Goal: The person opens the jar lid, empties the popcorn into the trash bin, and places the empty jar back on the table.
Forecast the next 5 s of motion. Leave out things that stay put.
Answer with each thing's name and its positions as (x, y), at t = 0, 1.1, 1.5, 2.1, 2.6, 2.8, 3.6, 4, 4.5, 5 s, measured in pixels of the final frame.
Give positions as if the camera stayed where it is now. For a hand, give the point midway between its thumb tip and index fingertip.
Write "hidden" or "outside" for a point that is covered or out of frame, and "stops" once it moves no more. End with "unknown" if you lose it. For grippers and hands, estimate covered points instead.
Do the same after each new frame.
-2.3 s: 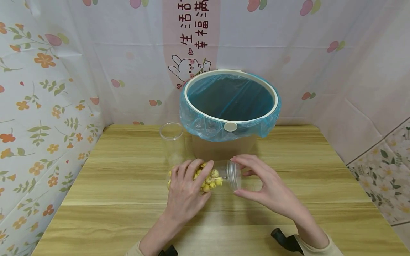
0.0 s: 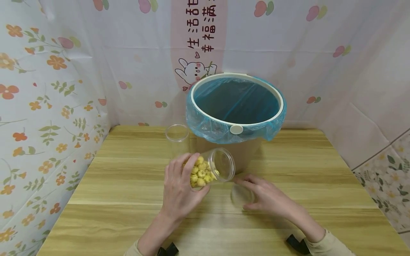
clear plastic jar: (205, 170) (196, 153) (196, 143) (193, 122) (194, 103) (195, 94) (195, 77) (195, 75) (202, 76) (207, 75)
yellow popcorn: (201, 174) (191, 156) (190, 147) (188, 127) (189, 109) (190, 100) (197, 82) (199, 81) (213, 84) (219, 86)
left hand: (205, 170) (196, 152) (197, 141) (194, 122) (195, 101) (196, 92) (205, 76) (209, 74) (214, 78) (219, 77)
right hand: (241, 196) (250, 179) (266, 159) (286, 129) (287, 110) (285, 106) (279, 103) stops

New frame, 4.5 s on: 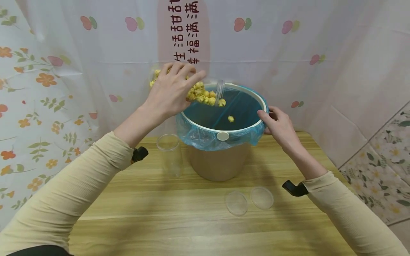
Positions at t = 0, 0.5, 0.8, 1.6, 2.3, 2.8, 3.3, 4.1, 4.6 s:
clear plastic jar: (187, 86) (192, 85) (193, 84) (194, 82) (197, 78) (197, 78) (202, 77) (179, 87) (161, 98)
yellow popcorn: (199, 93) (204, 95) (209, 97) (208, 97) (215, 99) (219, 113) hidden hidden hidden
left hand: (199, 88) (203, 86) (203, 85) (206, 80) (208, 84) (209, 82) (210, 84) (190, 88) (166, 96)

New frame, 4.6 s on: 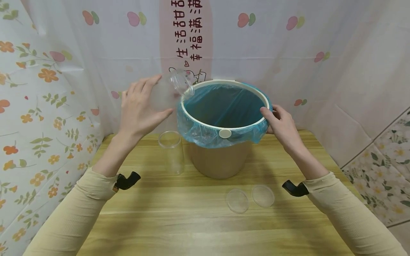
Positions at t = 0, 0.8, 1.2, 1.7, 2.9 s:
clear plastic jar: (163, 95) (140, 122) (139, 139) (144, 153) (147, 158)
left hand: (169, 93) (144, 121) (142, 138) (147, 151) (147, 154)
right hand: (265, 107) (266, 107) (268, 108) (270, 112) (274, 127)

